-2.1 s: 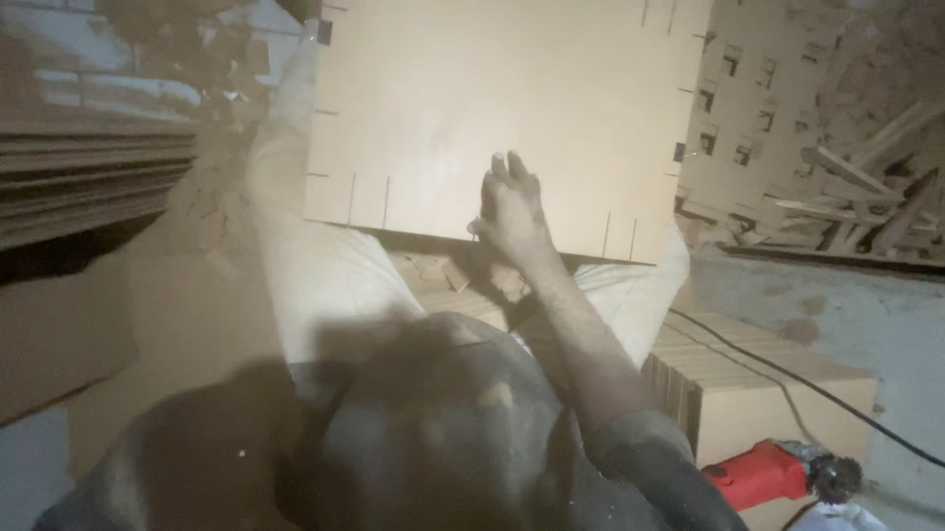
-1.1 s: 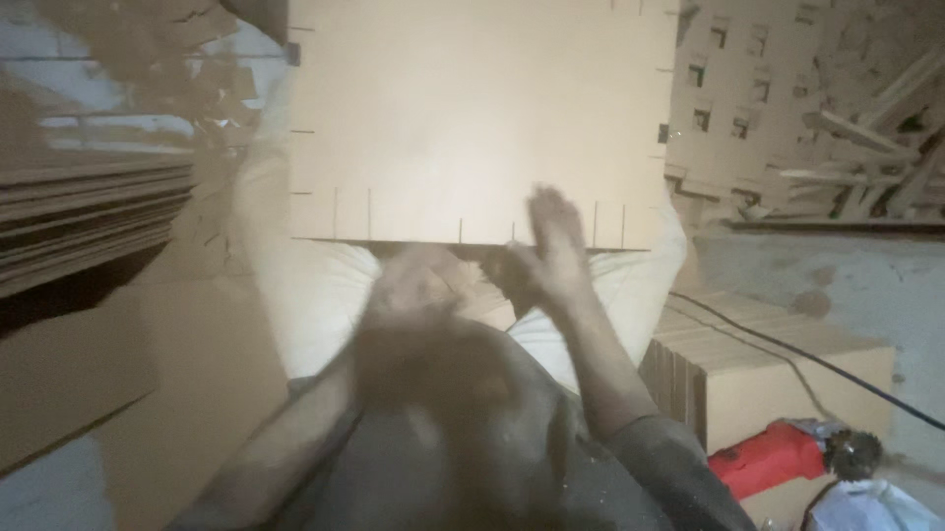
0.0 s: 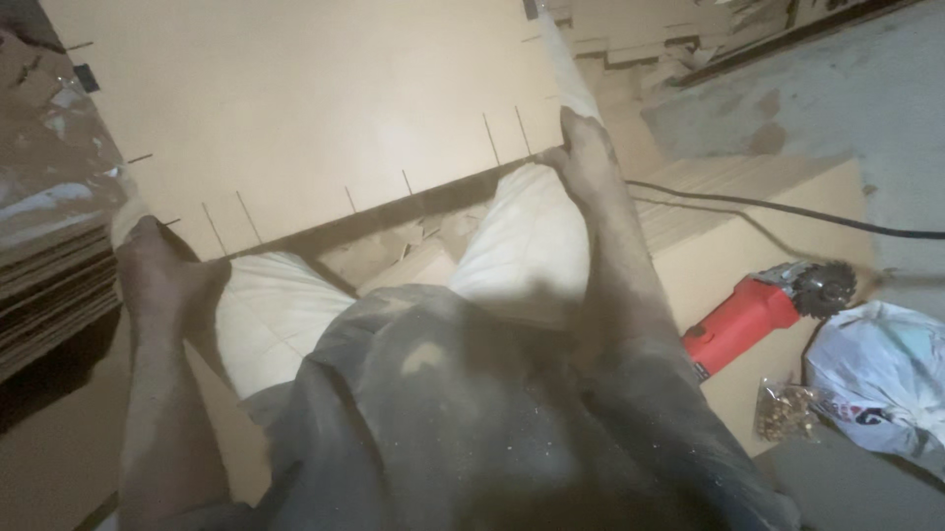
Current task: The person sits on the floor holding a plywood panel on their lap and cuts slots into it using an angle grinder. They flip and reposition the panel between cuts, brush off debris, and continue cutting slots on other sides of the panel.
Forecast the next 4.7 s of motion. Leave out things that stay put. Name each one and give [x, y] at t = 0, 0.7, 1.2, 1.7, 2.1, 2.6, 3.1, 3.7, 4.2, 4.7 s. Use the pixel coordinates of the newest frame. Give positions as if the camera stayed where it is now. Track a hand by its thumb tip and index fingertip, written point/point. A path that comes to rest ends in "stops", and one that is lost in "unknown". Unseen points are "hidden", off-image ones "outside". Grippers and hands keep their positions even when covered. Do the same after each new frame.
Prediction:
slotted plywood panel stack: [317, 66] [320, 63] [317, 41] [317, 41] [317, 41] [317, 41] [301, 14] stops
red angle grinder: [760, 311] [764, 309] [739, 367] [655, 251] [581, 171] [577, 72] [556, 9] outside outside outside
left hand: [226, 260]/[173, 236] [426, 265]/[417, 223] [480, 298]/[476, 272] [573, 381]/[576, 268] [579, 284]/[578, 213] [557, 207]/[556, 175] [524, 170]/[522, 116] [458, 173]/[454, 76] stops
right hand: [541, 154]/[544, 117] [693, 310]/[775, 315] [674, 381]/[672, 363] [618, 290]/[636, 229] [567, 188]/[547, 162] [546, 104]/[552, 85] [535, 53]/[540, 8] outside outside outside

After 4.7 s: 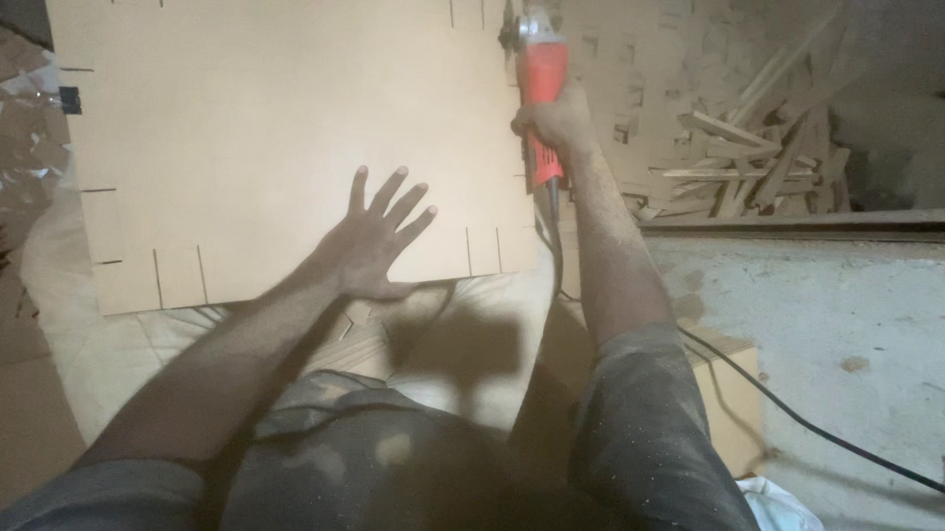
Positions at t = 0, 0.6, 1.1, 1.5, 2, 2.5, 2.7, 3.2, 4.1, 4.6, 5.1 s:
slotted plywood panel stack: [297, 111] [297, 118] [297, 155] [295, 157] [297, 159] [298, 159] [306, 152] [304, 145] [339, 189] [310, 189] [315, 186]
red angle grinder: [545, 83] [569, 149] [556, 247] [554, 243] [552, 243] [559, 265] [592, 275] [551, 317] [247, 226] [196, 182] [190, 178]
left hand: [419, 292]/[434, 205] [415, 296]/[430, 209] [420, 303]/[429, 215] [422, 304]/[432, 214] [441, 312]/[432, 215] [433, 304]/[429, 213] [345, 243]/[312, 180] [118, 311]/[96, 271] [287, 383]/[291, 383] [280, 388]/[285, 398] [286, 385]/[288, 395]
right hand: [519, 126]/[529, 97] [544, 181]/[553, 149] [528, 281]/[544, 240] [527, 276]/[544, 234] [525, 275]/[542, 239] [530, 295]/[549, 260] [562, 301]/[574, 278] [524, 344]/[536, 303] [238, 270]/[235, 228] [185, 235]/[189, 195] [174, 231]/[188, 202]

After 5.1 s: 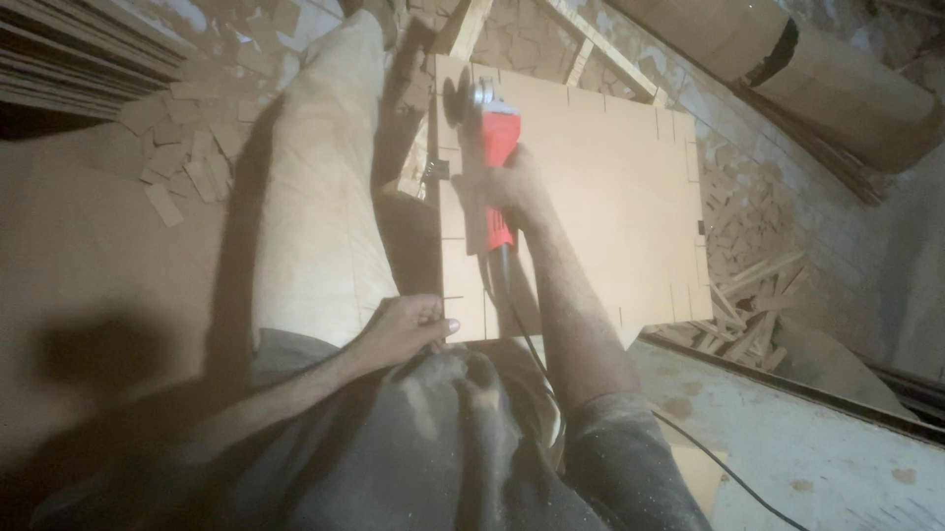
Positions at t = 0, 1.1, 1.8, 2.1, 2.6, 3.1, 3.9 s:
slotted plywood panel stack: [576, 202] [579, 212] [572, 220] [572, 222] [572, 221] [556, 213] [556, 209]
red angle grinder: [499, 150] [515, 241] [502, 310] [500, 308] [499, 333] [546, 311] [532, 269]
left hand: [454, 323]/[444, 332] [454, 334]/[441, 339] [451, 338]/[443, 346] [450, 339]/[443, 344] [444, 337]/[446, 335] [401, 305]/[401, 317] [402, 295]/[405, 295]
right hand: [464, 176]/[474, 161] [478, 267]/[487, 234] [468, 342]/[491, 301] [463, 336]/[491, 304] [475, 342]/[475, 334] [519, 336]/[527, 304] [501, 298]/[523, 264]

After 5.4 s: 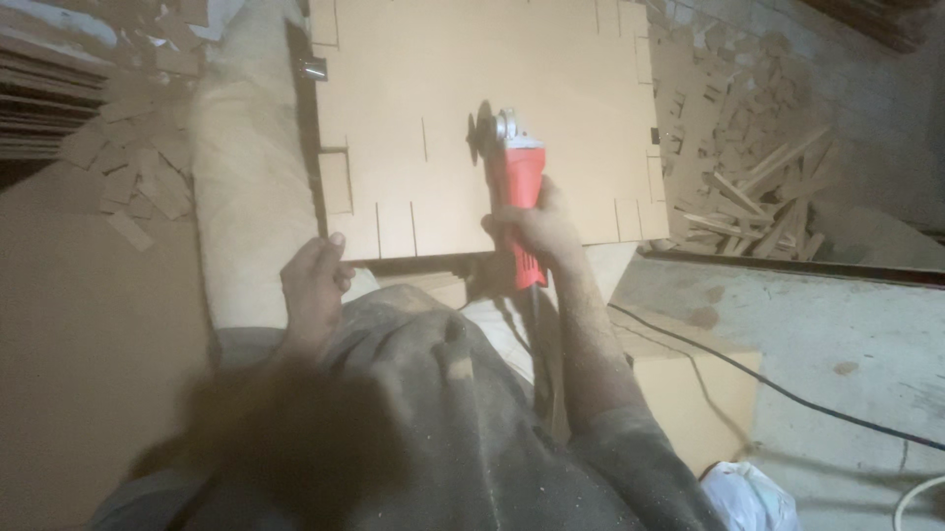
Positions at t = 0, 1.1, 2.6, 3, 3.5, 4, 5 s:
slotted plywood panel stack: [493, 109] [490, 110] [456, 107] stops
red angle grinder: [523, 184] [547, 210] [558, 217] [551, 219] [546, 221] [569, 205] [567, 200]
left hand: [337, 236]/[347, 260] [334, 236]/[344, 255] [277, 224]/[282, 241] stops
right hand: [494, 215]/[507, 180] [517, 240]/[532, 207] [530, 242]/[543, 212] [525, 245]/[541, 214] [519, 247]/[541, 219] [537, 233]/[556, 200] [538, 228]/[556, 197]

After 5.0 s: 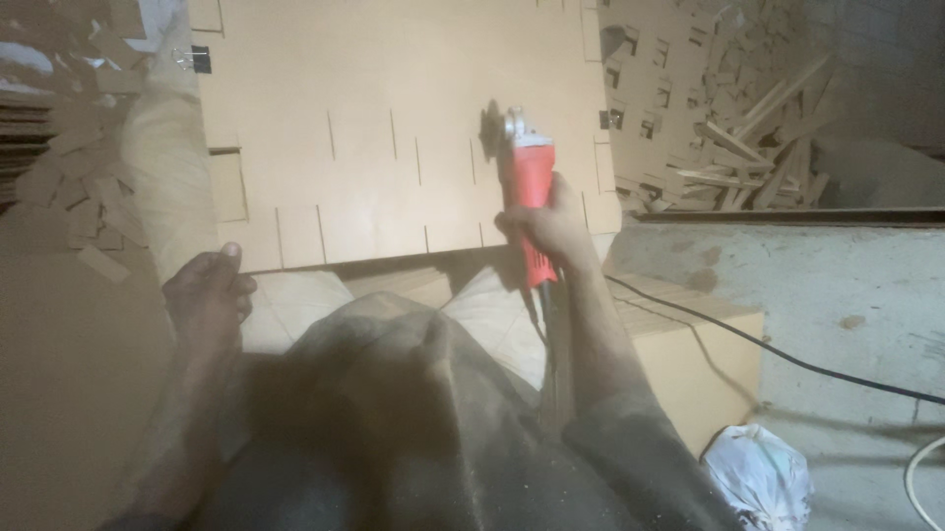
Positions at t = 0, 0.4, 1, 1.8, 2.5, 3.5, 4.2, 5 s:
slotted plywood panel stack: [406, 99] [384, 97] [382, 103] [383, 98] [382, 95] [385, 94] [389, 94] [415, 118]
red angle grinder: [533, 181] [569, 186] [563, 183] [573, 133] [560, 105] [520, 105] [512, 98] [511, 90]
left hand: [229, 245]/[239, 262] [190, 249]/[190, 271] [191, 251]/[196, 272] [191, 248]/[199, 270] [193, 252]/[201, 274] [195, 246]/[209, 275] [202, 244]/[213, 269] [263, 284]/[259, 309]
right hand: [505, 215]/[523, 178] [538, 215]/[555, 187] [534, 218]/[562, 184] [542, 168]/[556, 131] [536, 141]/[560, 104] [493, 141]/[506, 108] [482, 130]/[498, 103] [488, 125]/[491, 89]

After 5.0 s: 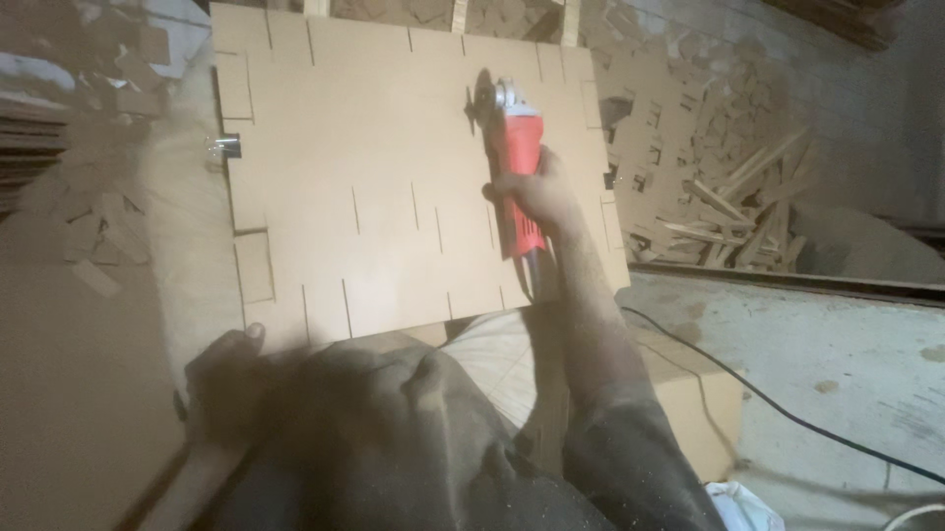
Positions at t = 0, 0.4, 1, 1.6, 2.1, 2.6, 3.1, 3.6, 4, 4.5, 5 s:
slotted plywood panel stack: [428, 168] [428, 170] [427, 169] [431, 168] [428, 166] [424, 166] [411, 167] stops
red angle grinder: [521, 153] [520, 147] [515, 148] [475, 148] [468, 145] [469, 159] [447, 169] [439, 170] [415, 175] [387, 168] [378, 170]
left hand: [266, 316]/[258, 340] [270, 326]/[263, 351] [275, 329]/[270, 355] [277, 330]/[276, 358] [273, 331]/[275, 362] [269, 332]/[273, 364] [255, 323]/[267, 361] [249, 323]/[261, 366] [259, 320]/[268, 356] stops
right hand: [497, 184]/[502, 150] [493, 180]/[506, 145] [490, 181]/[497, 144] [449, 187]/[463, 150] [435, 163]/[451, 144] [436, 197]/[450, 161] [414, 203]/[432, 168] [412, 200]/[415, 170] [385, 208]/[399, 174] [353, 202]/[370, 170] [349, 206]/[358, 174]

